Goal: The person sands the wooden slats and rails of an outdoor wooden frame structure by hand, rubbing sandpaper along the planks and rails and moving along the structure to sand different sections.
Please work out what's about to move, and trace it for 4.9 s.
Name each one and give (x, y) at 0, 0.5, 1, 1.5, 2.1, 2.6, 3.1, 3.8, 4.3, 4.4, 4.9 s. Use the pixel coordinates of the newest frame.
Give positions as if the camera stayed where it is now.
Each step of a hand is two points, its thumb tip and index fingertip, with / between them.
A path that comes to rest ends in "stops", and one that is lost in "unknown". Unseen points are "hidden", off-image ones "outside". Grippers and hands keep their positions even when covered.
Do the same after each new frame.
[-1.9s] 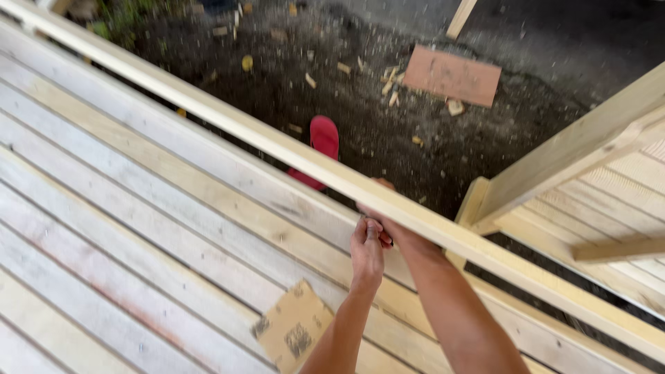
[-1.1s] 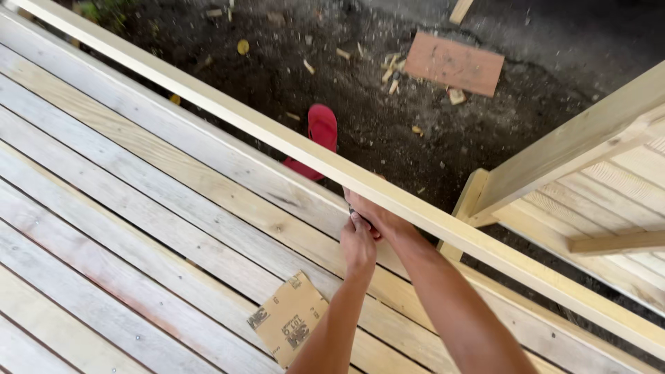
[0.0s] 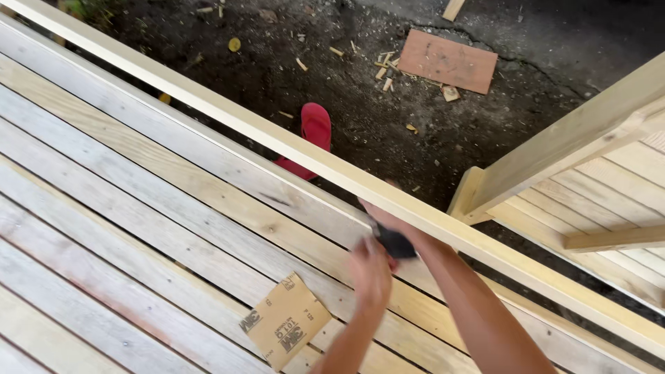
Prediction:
dark sandpaper strip: (395, 242) (382, 239) (428, 280) (387, 246) (422, 280) (405, 240) (418, 275) (431, 284) (415, 242) (419, 244) (429, 284)
left hand: (369, 232)/(383, 247) (380, 231)/(391, 238) (409, 258)/(420, 274) (392, 241)/(393, 245) (415, 267)/(426, 273) (407, 230)/(409, 237) (414, 264)/(422, 271) (420, 266)/(424, 278) (408, 240)/(412, 244) (414, 236)/(414, 238) (424, 271)/(433, 275)
right hand: (359, 193)/(366, 200) (367, 201)/(373, 212) (389, 224)/(398, 233) (369, 206)/(379, 217) (385, 234)/(398, 246) (382, 184)/(393, 203) (390, 225)/(396, 227) (398, 224)/(403, 226) (393, 193)/(401, 206) (399, 190)/(407, 207) (396, 231)/(403, 234)

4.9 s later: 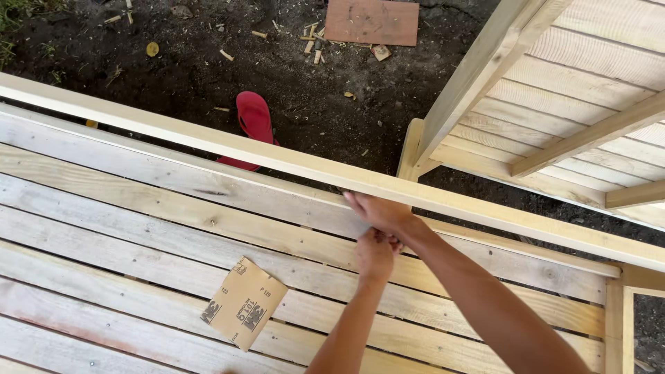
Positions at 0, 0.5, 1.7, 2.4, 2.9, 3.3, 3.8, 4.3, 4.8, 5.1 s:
dark sandpaper strip: (391, 238) (387, 220) (371, 216) (387, 212) (412, 255) (384, 219) (427, 255) (397, 237) (424, 251) (395, 230)
left hand: (385, 228)/(394, 230) (376, 218)/(381, 224) (372, 222)/(375, 231) (381, 208)/(389, 217) (402, 241)/(404, 245) (376, 210)/(379, 218) (412, 239)/(419, 246) (382, 224)/(387, 229) (418, 241)/(423, 249) (396, 229)/(400, 229)
right hand: (349, 196)/(357, 198) (362, 175)/(368, 178) (329, 173)/(344, 184) (341, 162)/(357, 175) (366, 208)/(374, 211) (338, 175)/(355, 187) (383, 209)/(388, 210) (355, 189)/(368, 200) (380, 199)/(390, 205) (356, 193)/(367, 200)

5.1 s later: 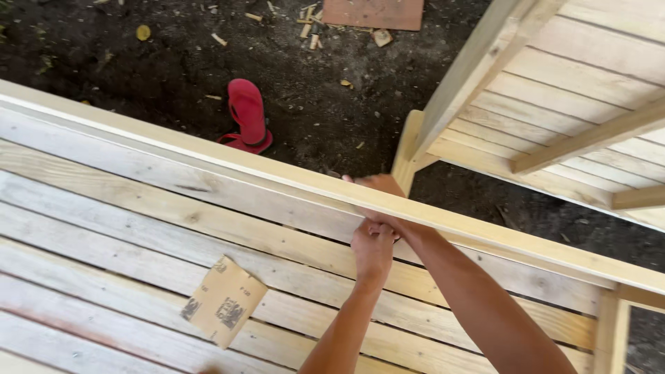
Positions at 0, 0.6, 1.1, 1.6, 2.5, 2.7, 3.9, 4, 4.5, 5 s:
dark sandpaper strip: (387, 228) (417, 246) (397, 215) (415, 234) (406, 219) (438, 255) outside outside outside (520, 358)
left hand: (388, 227)/(392, 227) (412, 243)/(415, 254) (389, 211)/(392, 213) (422, 236)/(406, 232) (422, 234)/(425, 243) (435, 250)/(437, 256) (506, 199)/(453, 222) (504, 195)/(452, 222) (472, 168)/(426, 185) (439, 176)/(411, 194)
right hand: (348, 189)/(359, 196) (377, 203)/(385, 203) (348, 164)/(367, 181) (401, 204)/(406, 217) (372, 187)/(385, 193) (382, 211)/(401, 216) outside outside outside (454, 295)/(488, 307)

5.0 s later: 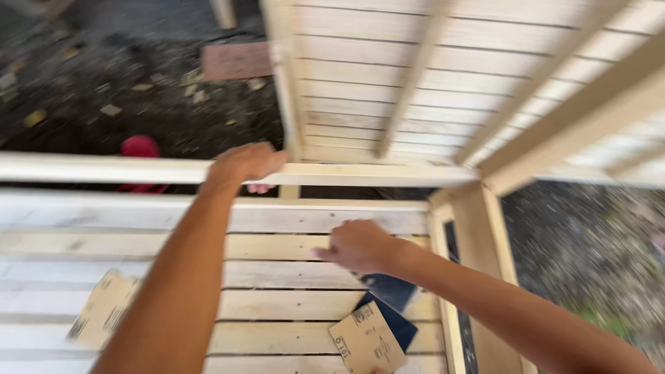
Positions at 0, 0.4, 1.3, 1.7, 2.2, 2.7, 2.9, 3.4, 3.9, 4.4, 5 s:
dark sandpaper strip: (389, 288) (320, 286) (319, 270) (303, 237) (303, 223) (318, 216) (312, 219) (301, 213) (317, 219) (323, 210) (325, 222)
left hand: (281, 160)/(271, 182) (290, 159)/(286, 173) (273, 175)/(270, 174) (291, 234)/(290, 238) (296, 216)/(296, 225) (319, 222)/(321, 231) (321, 220)/(329, 226) (297, 214)/(300, 230) (319, 218)/(327, 225) (316, 220)/(317, 233) (317, 216)/(329, 223)
right hand: (325, 252)/(360, 257) (279, 271)/(308, 262) (291, 244)/(306, 235) (266, 214)/(294, 217) (254, 204)/(271, 206) (261, 206)/(289, 205) (263, 205)/(288, 206) (270, 196)/(280, 194) (278, 199)/(284, 199) (270, 202)/(280, 197) (272, 199)/(279, 198)

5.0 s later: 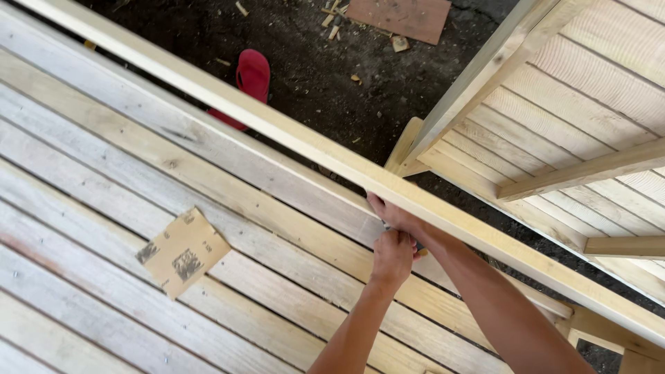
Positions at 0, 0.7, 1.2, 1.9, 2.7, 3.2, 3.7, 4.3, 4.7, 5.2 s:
dark sandpaper strip: (410, 243) (417, 245) (398, 214) (406, 242) (407, 255) (399, 234) (388, 212) (505, 282) (384, 221) (404, 226)
left hand: (405, 231)/(413, 244) (420, 245)/(418, 256) (410, 223)/(407, 239) (407, 237)/(409, 240) (417, 125)/(381, 141) (409, 135)/(372, 158) (403, 134)/(365, 154) (397, 135)/(359, 159) (399, 134)/(353, 156) (392, 132)/(348, 157)
right hand: (368, 190)/(373, 191) (377, 200)/(394, 200) (375, 170)/(388, 191) (379, 193)/(385, 193) (392, 200)/(397, 202) (375, 192)/(380, 187) (374, 221)/(396, 199) (495, 278)/(515, 264) (359, 218)/(391, 202) (397, 234)/(412, 216)

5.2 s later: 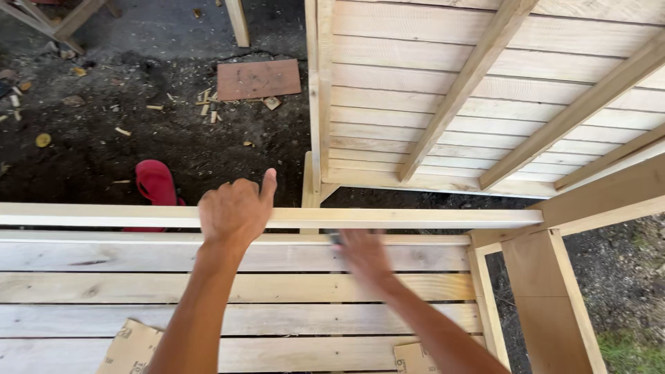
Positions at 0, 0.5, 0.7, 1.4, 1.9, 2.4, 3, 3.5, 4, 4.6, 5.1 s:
dark sandpaper strip: (339, 240) (433, 243) (423, 245) (243, 266) (254, 275) (224, 260) (301, 266) (405, 249) (441, 248) (453, 235) (453, 241)
left hand: (271, 173)/(251, 208) (277, 174)/(253, 211) (279, 173)/(255, 209) (193, 215)/(188, 223) (245, 274)/(239, 273) (202, 267)/(208, 261) (259, 259)/(256, 259) (272, 180)/(265, 202) (260, 187)/(253, 209) stops
right hand: (337, 249)/(342, 229) (427, 246)/(439, 229) (411, 247)/(423, 230) (247, 252)/(244, 247) (240, 268)/(237, 254) (240, 247)/(232, 243) (305, 260)/(305, 252) (397, 249)/(409, 243) (428, 248)/(443, 239) (439, 241)/(455, 233) (450, 261)/(457, 250)

